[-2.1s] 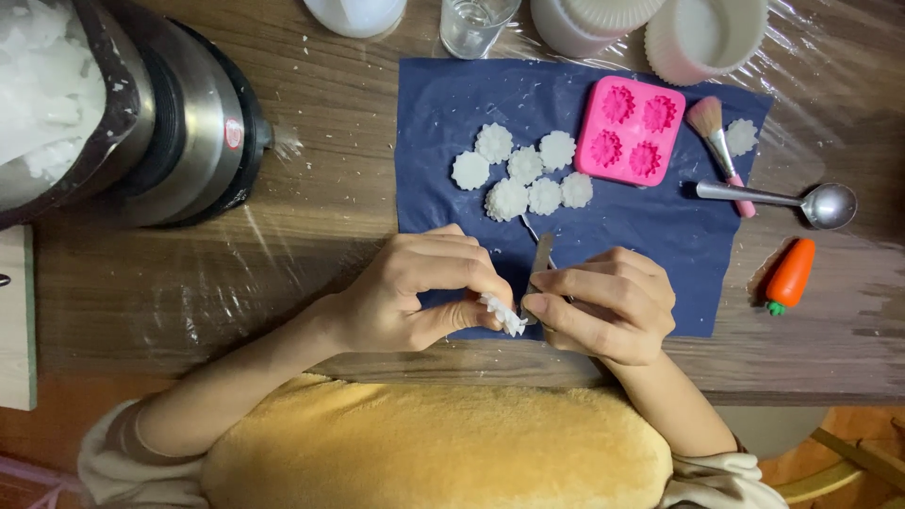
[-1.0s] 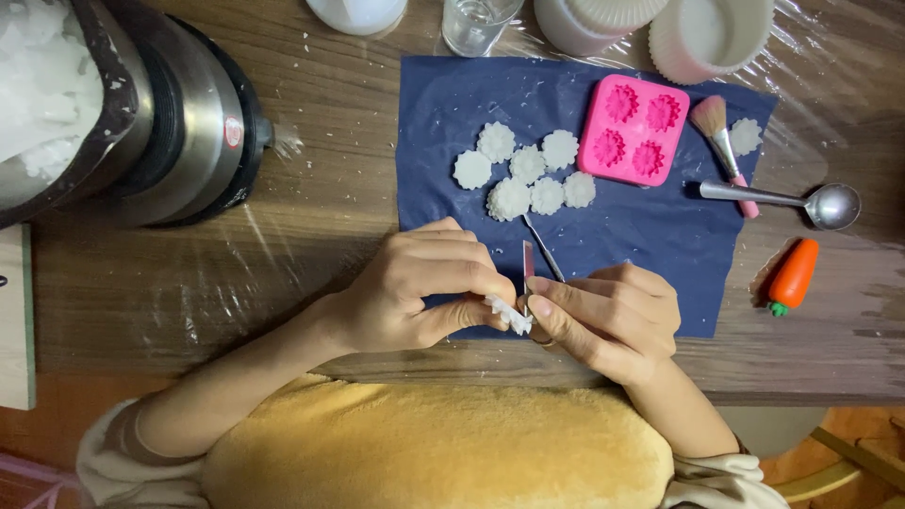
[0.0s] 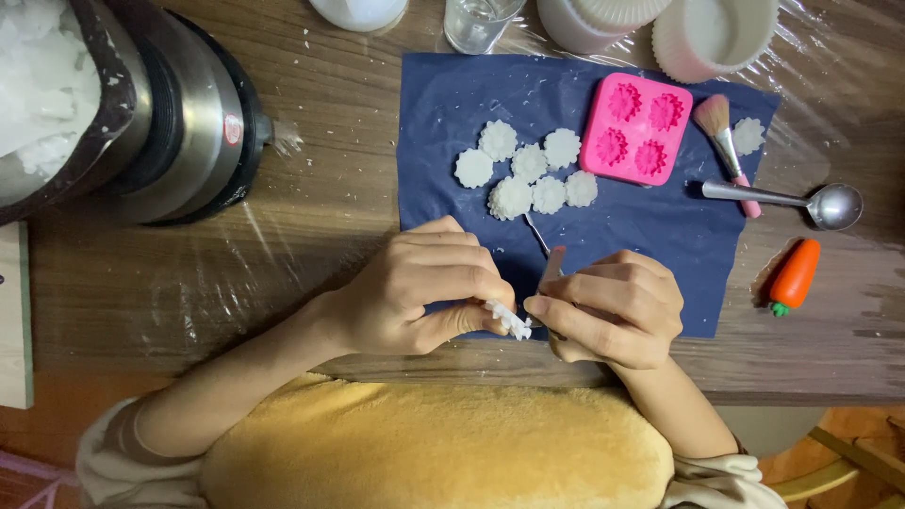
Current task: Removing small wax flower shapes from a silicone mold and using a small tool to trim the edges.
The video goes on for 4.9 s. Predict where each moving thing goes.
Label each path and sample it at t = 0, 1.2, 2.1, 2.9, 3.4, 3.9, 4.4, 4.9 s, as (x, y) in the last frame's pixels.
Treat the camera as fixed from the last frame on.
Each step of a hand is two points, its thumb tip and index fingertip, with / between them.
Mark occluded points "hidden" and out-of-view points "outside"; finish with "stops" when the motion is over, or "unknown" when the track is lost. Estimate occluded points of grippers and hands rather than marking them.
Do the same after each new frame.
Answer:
white wax flower: (511, 321) (510, 313) (513, 314) (511, 313) (513, 318) (513, 312) (513, 311) (508, 293)
flat metal blade: (547, 277) (528, 271) (529, 271) (525, 276) (526, 277) (533, 280) (540, 278) (547, 274)
left hand: (517, 320)/(510, 321) (520, 315)/(514, 314) (521, 320)/(519, 313) (521, 319)/(516, 314) (523, 324)/(511, 319) (524, 323)/(506, 314) (522, 317)/(505, 308) (517, 303)/(490, 303)
right hand: (551, 316)/(533, 308) (545, 306)/(529, 290) (549, 321)/(534, 295) (541, 313)/(525, 290) (547, 320)/(528, 293) (541, 298)/(526, 297) (544, 290)/(530, 296) (550, 271)/(530, 266)

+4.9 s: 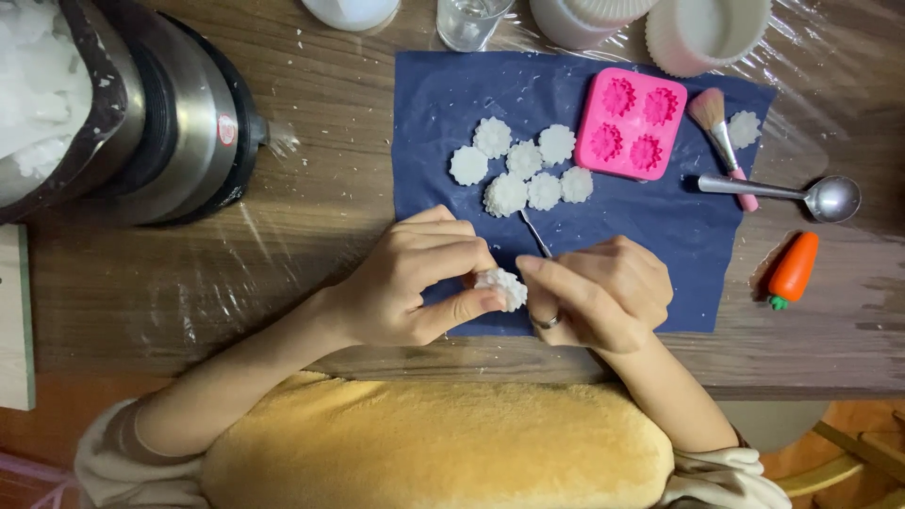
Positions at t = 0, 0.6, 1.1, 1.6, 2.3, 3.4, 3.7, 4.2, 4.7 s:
flat metal blade: (541, 269) (550, 264) (529, 262) (526, 265) (526, 265) (562, 255) (556, 254) (553, 262) (552, 262)
left hand: (510, 298)/(485, 298) (512, 291)/(518, 280) (506, 285)/(517, 274) (510, 294)/(524, 288) (505, 298)/(513, 297) (514, 294)/(523, 287) (504, 286)/(515, 274) (501, 284)/(514, 279) (501, 285)/(519, 283)
right hand: (545, 266)/(524, 261) (561, 268)/(548, 276) (537, 276)/(533, 282) (538, 299)/(533, 284) (549, 313)/(533, 296) (553, 299)/(566, 280) (567, 262)/(562, 279) (564, 265)/(548, 284) (564, 268)/(545, 285)

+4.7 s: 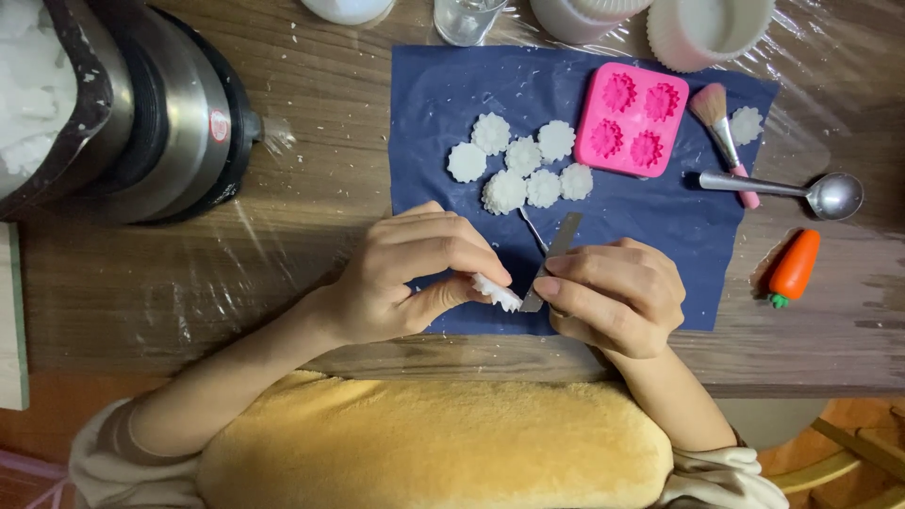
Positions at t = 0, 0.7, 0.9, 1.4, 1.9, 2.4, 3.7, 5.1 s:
flat metal blade: (552, 262) (524, 264) (524, 265) (538, 272) (549, 254) (559, 243) (550, 254) (535, 253)
left hand: (499, 286)/(517, 284) (505, 303)/(513, 302) (509, 304)/(517, 303) (506, 303)/(521, 295) (499, 287)/(509, 276) (496, 280)/(508, 272) (499, 285)/(516, 284) (494, 286)/(508, 287)
right hand: (563, 267)/(544, 284) (537, 272)/(524, 289) (540, 301)/(529, 288) (545, 291)/(540, 283) (551, 277)/(538, 275) (570, 262)/(530, 267) (560, 278)/(524, 283) (539, 308)/(521, 289)

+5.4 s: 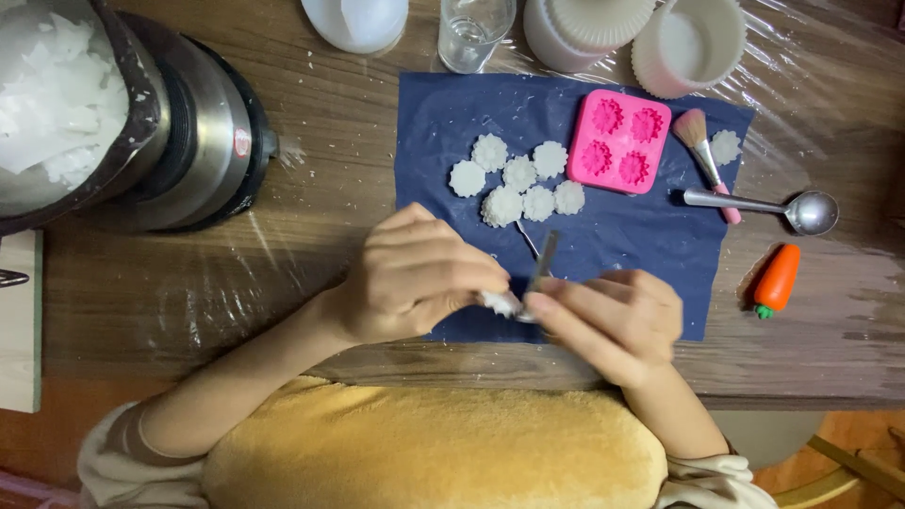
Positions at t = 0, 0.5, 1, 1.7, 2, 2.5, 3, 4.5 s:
right hand: (553, 312)/(534, 300) (561, 277)/(528, 284) (556, 283)/(531, 286) (556, 288)/(527, 289) (548, 292)/(527, 290) (549, 294)/(524, 290) (547, 295)/(521, 286) (547, 287)/(528, 291)

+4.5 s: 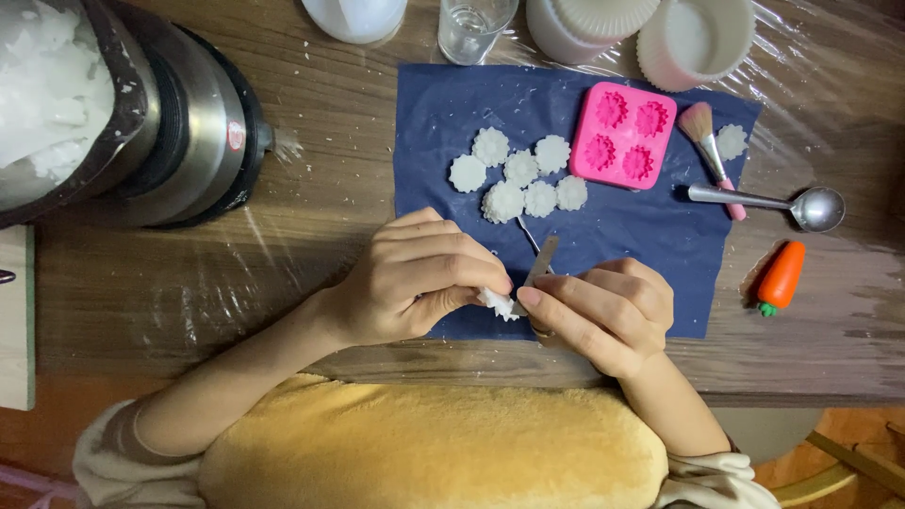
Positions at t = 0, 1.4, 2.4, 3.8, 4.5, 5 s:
left hand: (492, 293)/(514, 292) (494, 299)/(508, 294) (502, 303)/(505, 300) (488, 289)/(495, 285) (494, 285)/(505, 277) (492, 287)/(505, 277)

